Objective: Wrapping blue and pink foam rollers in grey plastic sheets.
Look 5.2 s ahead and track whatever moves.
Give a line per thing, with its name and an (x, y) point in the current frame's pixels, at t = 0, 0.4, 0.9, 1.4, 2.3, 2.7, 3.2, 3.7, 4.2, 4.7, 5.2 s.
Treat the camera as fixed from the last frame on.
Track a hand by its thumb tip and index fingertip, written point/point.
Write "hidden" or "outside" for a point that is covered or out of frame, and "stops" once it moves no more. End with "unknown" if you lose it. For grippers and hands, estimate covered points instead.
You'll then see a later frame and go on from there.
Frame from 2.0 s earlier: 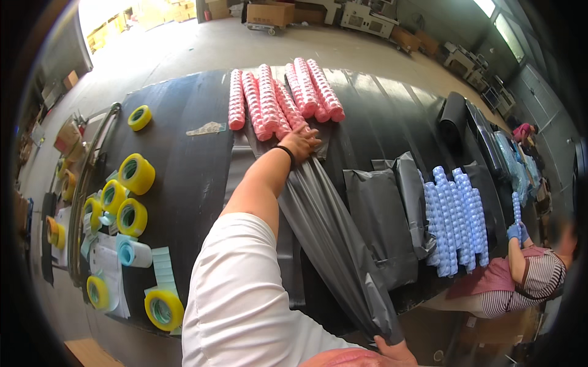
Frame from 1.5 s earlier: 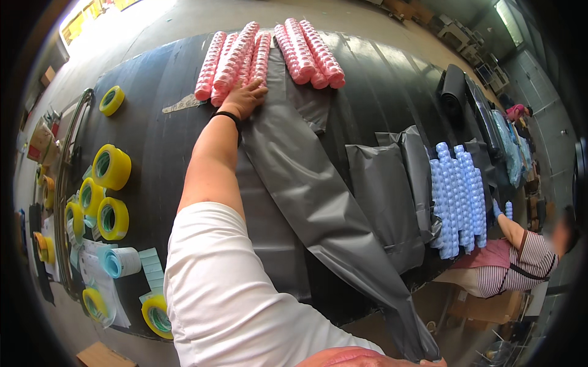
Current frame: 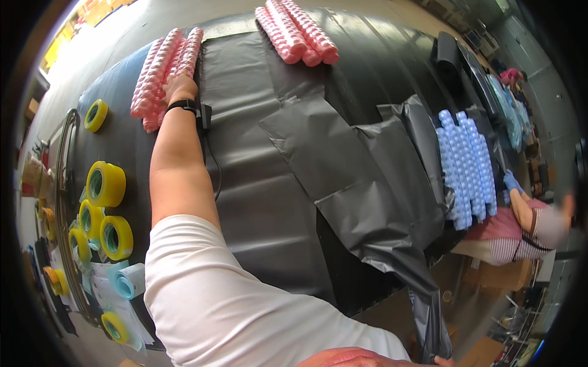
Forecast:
bunch of pink foam rollers: (165, 73) (153, 80) stops
grey plastic bag: (347, 191) (365, 217) (365, 244) (358, 241) (361, 244) (361, 250) (361, 255) (352, 243) (357, 242) (361, 249) (354, 238)
left hand: (188, 79)/(184, 72) (305, 150)/(285, 122) (349, 169)/(339, 126) (366, 300)/(347, 281) (360, 322)/(352, 316) (352, 298)/(350, 303) (345, 295)/(336, 287) (339, 174)/(325, 150) (350, 165)/(329, 151) (362, 197)/(349, 167) (307, 139)/(282, 129)
right hand: (435, 359)/(437, 352) (442, 354)/(445, 331) (395, 306)/(400, 290) (377, 297)/(377, 284) (369, 289)/(372, 276) (408, 296)/(412, 285) (392, 278)/(398, 260) (381, 287)/(383, 276) (384, 291)/(388, 272) (398, 285)/(399, 262) (367, 226)/(360, 203)

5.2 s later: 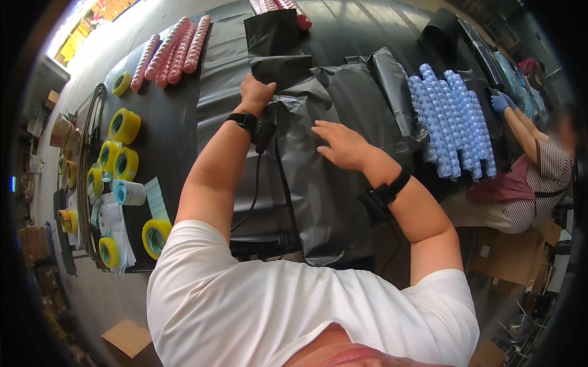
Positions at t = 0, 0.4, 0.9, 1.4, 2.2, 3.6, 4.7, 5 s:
grey plastic bag: (317, 170) (307, 156) (316, 157) (320, 157) (318, 174) (310, 169) (310, 164) (309, 171)
left hand: (276, 84)/(258, 79) (267, 53)/(268, 55) (297, 158)/(313, 143) (283, 101)/(282, 98) (267, 153)/(273, 115) (310, 241)/(302, 241) (320, 252)/(317, 239) (321, 251)/(320, 237)
right hand: (319, 148)/(313, 127) (293, 113)/(292, 104) (324, 106)/(324, 97) (325, 99)/(325, 89) (349, 165)/(341, 149) (351, 185)/(343, 171) (328, 203)/(320, 203) (327, 211)/(320, 213)

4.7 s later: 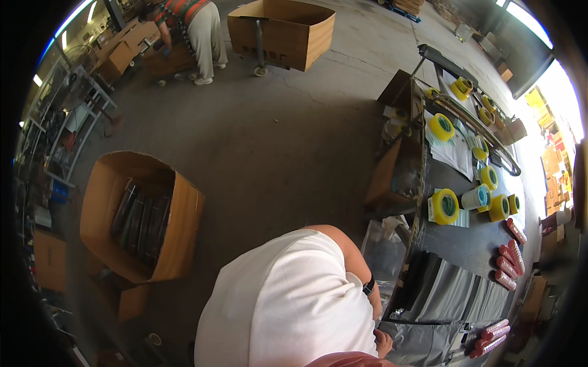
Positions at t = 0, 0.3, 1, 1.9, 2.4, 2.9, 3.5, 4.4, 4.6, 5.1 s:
grey plastic bag: (421, 343) (421, 343) (417, 354) (414, 347) (414, 350) (421, 346) (421, 347) (426, 365) (421, 365) (426, 365)
left hand: (361, 327)/(363, 324) (361, 328)/(365, 327) (370, 320)/(372, 322) (372, 307)/(375, 322) (373, 313)/(376, 327) (389, 318)/(391, 314) (380, 317)/(392, 317) (409, 358)/(426, 348) (398, 364)/(424, 353) outside/(425, 364)
right hand: (372, 337)/(375, 331) (372, 336)/(373, 331) (363, 328)/(367, 331) outside (359, 355)/(368, 349) (377, 354)/(372, 354) (377, 349)/(375, 354) outside outside outside

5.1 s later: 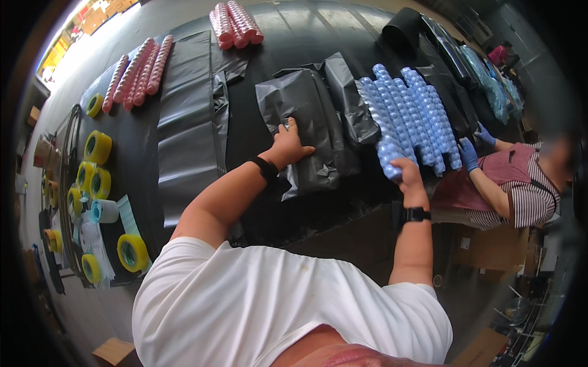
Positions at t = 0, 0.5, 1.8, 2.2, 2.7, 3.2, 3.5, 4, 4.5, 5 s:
grey plastic bag: (297, 128) (331, 124) stops
blue foam roller: (381, 133) (399, 165) (244, 253) (246, 259) (259, 250) hidden hidden hidden hidden hidden
grey plastic bag: (188, 124) (188, 124) (211, 127) (205, 129) (217, 123) (245, 148) (244, 147) (240, 153) (256, 161) (246, 148)
left hand: (322, 151)/(299, 116) (320, 156)/(317, 136) (208, 203)/(209, 202) (213, 209)/(213, 202) (222, 223)/(208, 195) (258, 250)/(251, 219) (259, 255)/(250, 224) (254, 250)/(247, 236) (238, 222)/(233, 212) (194, 103)/(194, 110)
right hand: (404, 174)/(401, 167) (380, 233)/(378, 206) (292, 295)/(286, 270) (291, 298)/(289, 277) (292, 275)/(283, 268) (281, 247)/(289, 237) (288, 238)/(294, 235) (278, 224)/(282, 218) (322, 244)/(325, 227) (313, 251)/(313, 239)

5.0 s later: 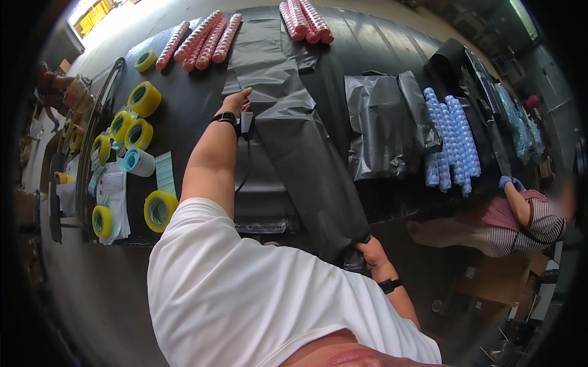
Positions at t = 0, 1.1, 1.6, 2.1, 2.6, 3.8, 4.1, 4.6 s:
grey plastic bag: (299, 142) (302, 136) (313, 153) (316, 170) (319, 180) (325, 192) (324, 191) (327, 155)
left hand: (259, 89)/(256, 96) (263, 75)/(263, 76) (295, 170)/(303, 158) (300, 148)/(305, 133) (281, 136)/(281, 116) (319, 261)/(333, 237) (318, 225)/(307, 218) (330, 179)/(322, 169)
right hand: (355, 245)/(355, 235) (308, 141)/(308, 130) (341, 121)/(342, 110) (348, 152)/(347, 145) (353, 166)/(347, 156) (356, 221)/(357, 209) (356, 218)/(359, 210) (358, 194)/(362, 184)

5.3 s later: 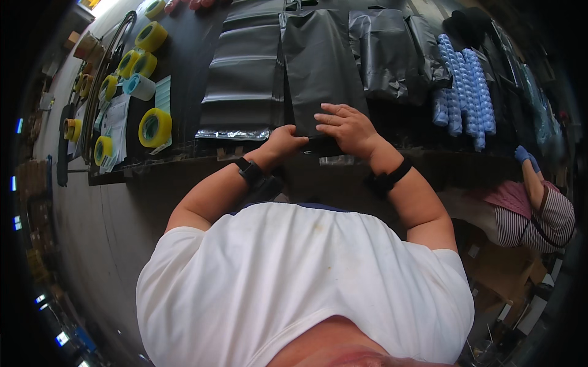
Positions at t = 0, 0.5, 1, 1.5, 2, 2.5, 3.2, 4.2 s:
grey plastic bag: (322, 73) (322, 73) (321, 73) (320, 75) (319, 73) (316, 61) (314, 62) (346, 37)
left hand: (310, 142)/(305, 142) (315, 158)/(311, 161) (303, 132)/(312, 122) (296, 135)/(304, 129) (295, 141)/(313, 131) (294, 127)/(299, 119) (298, 117)/(301, 100) (346, 81)/(329, 54)
right hand: (336, 130)/(324, 125) (313, 152)/(310, 145) (312, 150)/(313, 147) (381, 214)/(382, 212) (363, 129)/(346, 118) (349, 118)/(347, 114) (342, 104)/(349, 103) (432, 112)/(446, 107)

